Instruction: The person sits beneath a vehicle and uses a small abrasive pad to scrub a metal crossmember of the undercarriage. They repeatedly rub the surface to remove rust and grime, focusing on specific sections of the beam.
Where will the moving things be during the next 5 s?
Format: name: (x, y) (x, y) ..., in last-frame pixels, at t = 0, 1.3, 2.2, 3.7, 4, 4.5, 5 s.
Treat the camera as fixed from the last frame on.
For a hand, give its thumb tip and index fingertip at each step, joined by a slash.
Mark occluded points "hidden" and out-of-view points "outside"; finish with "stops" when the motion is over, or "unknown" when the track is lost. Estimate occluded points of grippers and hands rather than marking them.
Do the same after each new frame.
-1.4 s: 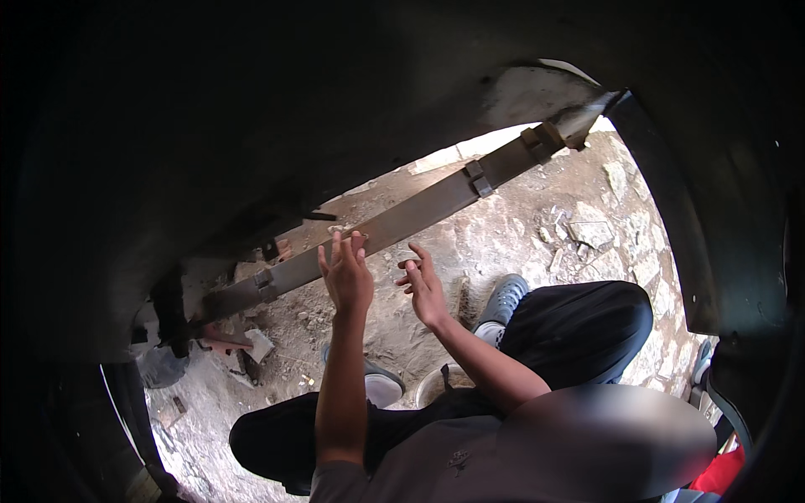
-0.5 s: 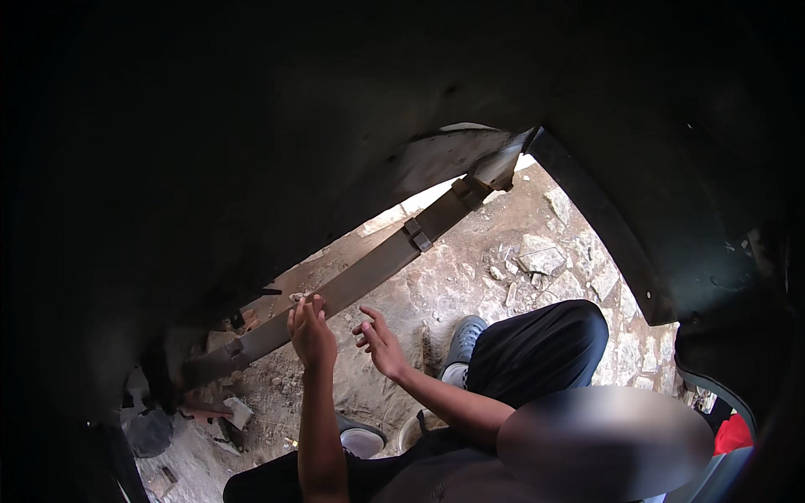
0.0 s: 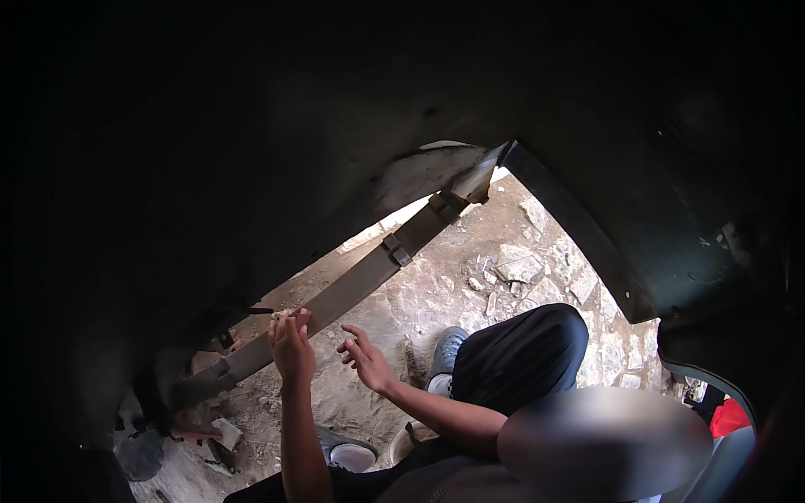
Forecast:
small reddish-brown abrasive pad: (299, 316) (316, 321) (319, 322) (318, 312) (325, 315) (315, 310) (312, 312)
left hand: (301, 326)/(293, 317) (324, 329)/(318, 319) (328, 330)/(318, 318) (329, 318)/(320, 305) (333, 321)/(325, 310) (325, 318)/(315, 306) (321, 322)/(311, 306)
right hand: (347, 339)/(344, 327) (376, 319)/(354, 323) (379, 314)/(356, 319) (382, 315)/(359, 321) (380, 317)/(358, 322) (378, 319)/(356, 325) (372, 323)/(351, 330)

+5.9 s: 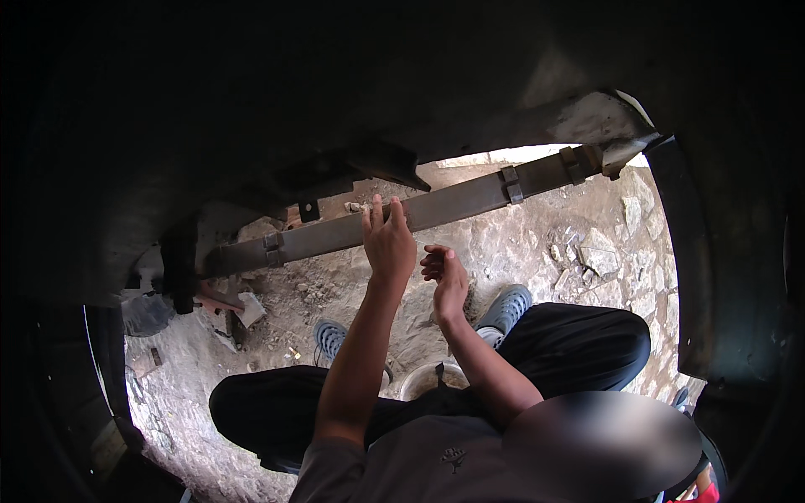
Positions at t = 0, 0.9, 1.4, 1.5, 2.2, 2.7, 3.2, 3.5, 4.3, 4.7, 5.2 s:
small reddish-brown abrasive pad: (387, 211) hidden hidden hidden (370, 228) (370, 226) (401, 265) (401, 276) (414, 227) (415, 230) (396, 230)
left hand: (402, 218)/(396, 200) (384, 214)/(384, 206) (382, 225)/(380, 210) (378, 223)/(375, 204) (382, 238)/(376, 215) (383, 237)/(375, 213) (405, 274)/(397, 258) (393, 269)/(391, 259) (396, 267)/(398, 258) (376, 269)/(387, 261) (374, 270)/(383, 262)
right hand: (452, 250)/(426, 249) (456, 247)/(431, 246) (449, 245)/(423, 245) (450, 244)/(424, 244) (441, 245)/(417, 245) (451, 250)/(429, 249) (419, 261)/(418, 248) (409, 264)/(410, 251) (411, 224)/(400, 216) (405, 241)/(394, 227) (394, 246)/(380, 231)

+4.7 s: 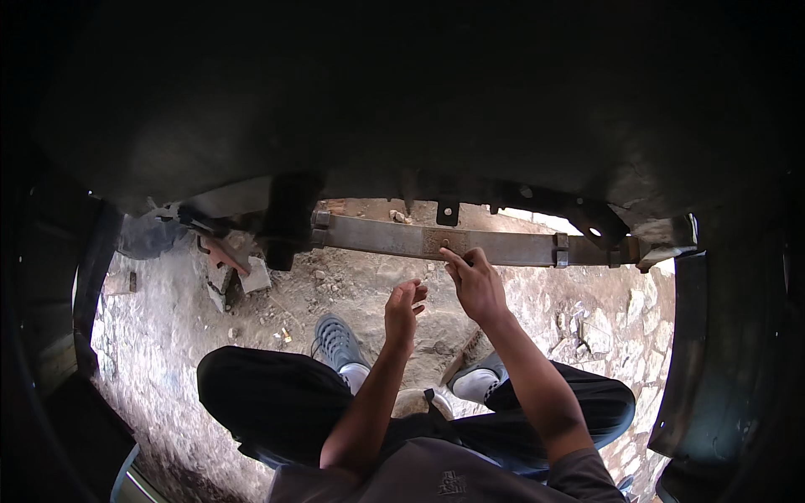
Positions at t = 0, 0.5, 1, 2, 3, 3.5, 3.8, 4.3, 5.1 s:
small reddish-brown abrasive pad: (462, 262) (442, 255) (444, 254) (441, 252) (439, 250) (437, 250) (443, 252) (449, 251) (440, 245)
left hand: (408, 284)/(418, 281) (406, 285)/(415, 280) (396, 278)/(404, 272) (410, 279)/(416, 275) (412, 281)/(415, 276) (397, 278)/(406, 273) stops
right hand: (449, 268)/(443, 252) (435, 269)/(426, 250) (441, 266)/(426, 251) (435, 268)/(423, 251) (434, 266)/(422, 249) (433, 266)/(420, 250) (436, 267)/(424, 250) (442, 265)/(430, 248) (431, 259)/(423, 241)

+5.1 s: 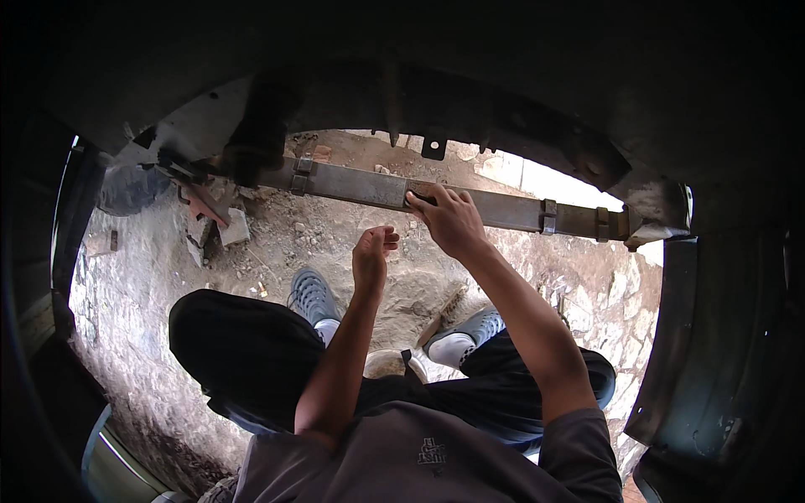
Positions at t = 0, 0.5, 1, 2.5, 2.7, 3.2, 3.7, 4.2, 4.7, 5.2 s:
left hand: (376, 228)/(390, 228) (389, 209)/(386, 220) (381, 177)/(383, 171) (378, 177)/(381, 170) (379, 179)/(381, 171) (379, 179)/(382, 171) (370, 179)/(379, 169) stops

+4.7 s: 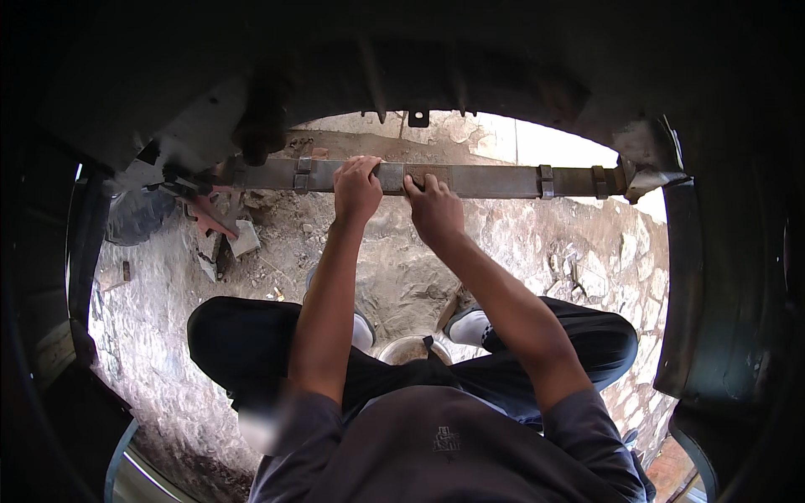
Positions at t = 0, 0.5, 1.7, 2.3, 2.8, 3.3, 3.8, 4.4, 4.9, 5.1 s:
small reddish-brown abrasive pad: (418, 186) (418, 186) (417, 181) (412, 172) (409, 172) (415, 175) (416, 177) (415, 174) (417, 176) (420, 188)
left hand: (371, 173)/(376, 158) (370, 175)/(374, 159) (382, 184)/(378, 158) (387, 194)/(377, 164) (387, 204)/(377, 164) (382, 206)/(376, 166) (383, 206)/(377, 166) stops

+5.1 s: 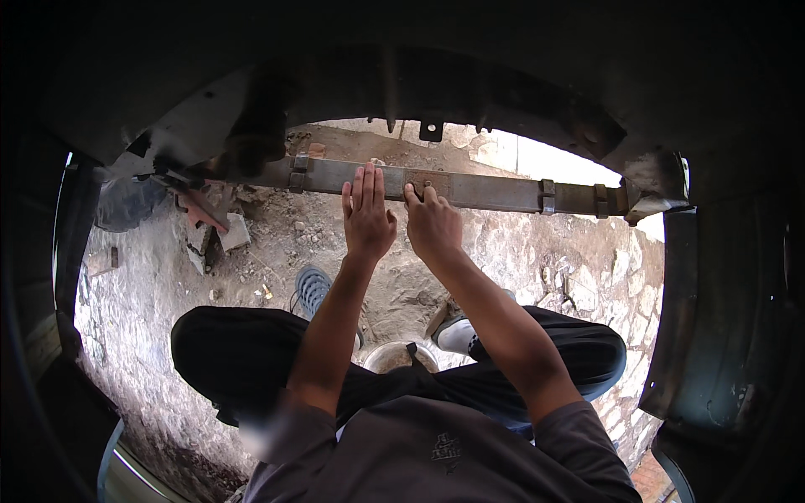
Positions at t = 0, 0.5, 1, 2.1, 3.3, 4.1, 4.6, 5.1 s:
small reddish-brown abrasive pad: (419, 194) (418, 194) (420, 195) (418, 196) (444, 229) (424, 195) stops
left hand: (386, 210)/(376, 169) (384, 211)/(375, 170) (384, 212)/(377, 171) (385, 213)/(377, 172) (414, 219)/(419, 212) (369, 164)/(365, 167) stops
right hand: (411, 206)/(411, 185) (411, 206)/(410, 186) (413, 210)/(413, 186) (411, 205)/(411, 186) (436, 226)/(431, 222) (418, 195)/(421, 192) stops

